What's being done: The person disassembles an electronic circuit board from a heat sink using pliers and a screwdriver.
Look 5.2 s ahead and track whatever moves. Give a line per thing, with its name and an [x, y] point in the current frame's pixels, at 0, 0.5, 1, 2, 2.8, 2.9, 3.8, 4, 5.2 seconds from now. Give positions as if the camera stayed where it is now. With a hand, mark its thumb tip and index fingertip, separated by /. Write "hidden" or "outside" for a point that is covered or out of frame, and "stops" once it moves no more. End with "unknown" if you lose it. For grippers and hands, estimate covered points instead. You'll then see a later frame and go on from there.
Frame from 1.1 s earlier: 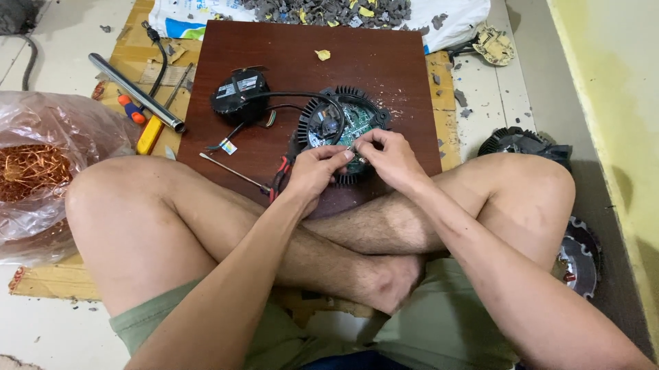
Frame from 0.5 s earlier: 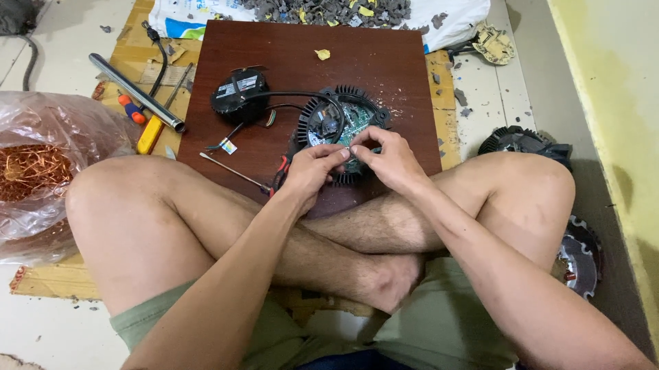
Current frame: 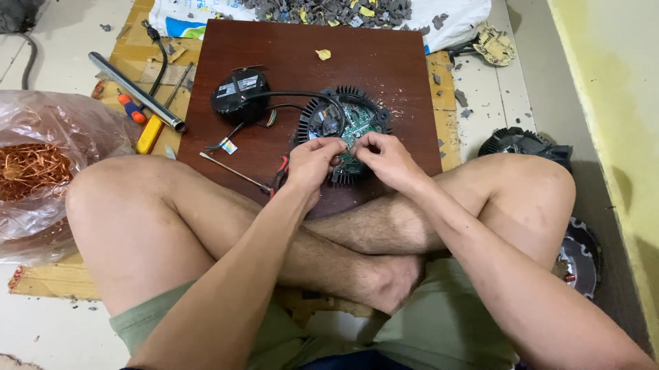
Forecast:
left hand: [345, 145]/[341, 141] [349, 153]/[349, 146] [352, 149]/[348, 140] [344, 133]/[341, 128] [345, 155]/[345, 150] [346, 156]/[346, 152] [341, 144]/[342, 136] [347, 154]/[350, 145] [342, 152]/[342, 148]
right hand: [355, 150]/[352, 153] [364, 144]/[361, 147] [359, 151]/[353, 158] [363, 154]/[362, 162] [385, 124]/[381, 127] [378, 130]/[373, 123] [360, 145]/[362, 146] [368, 137]/[368, 142] [354, 142]/[353, 138]

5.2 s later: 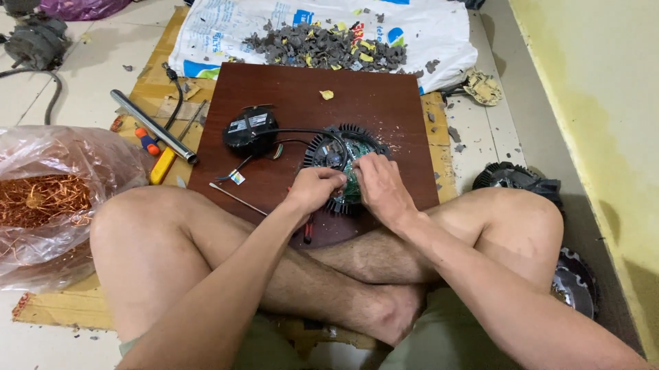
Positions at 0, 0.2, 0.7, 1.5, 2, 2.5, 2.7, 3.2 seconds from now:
left hand: [344, 179]/[344, 176] [346, 180]/[348, 179] [341, 171]/[341, 168] [336, 163]/[335, 159] [350, 183]/[351, 177] [328, 159]/[329, 161] [337, 168]/[339, 172] [340, 170]/[340, 173]
right hand: [356, 170]/[354, 166] [357, 169]/[357, 167] [357, 184]/[355, 185] [354, 183]/[350, 185] [373, 163]/[369, 169] [353, 188]/[356, 194] [352, 187]/[350, 179] [354, 192]/[353, 196]

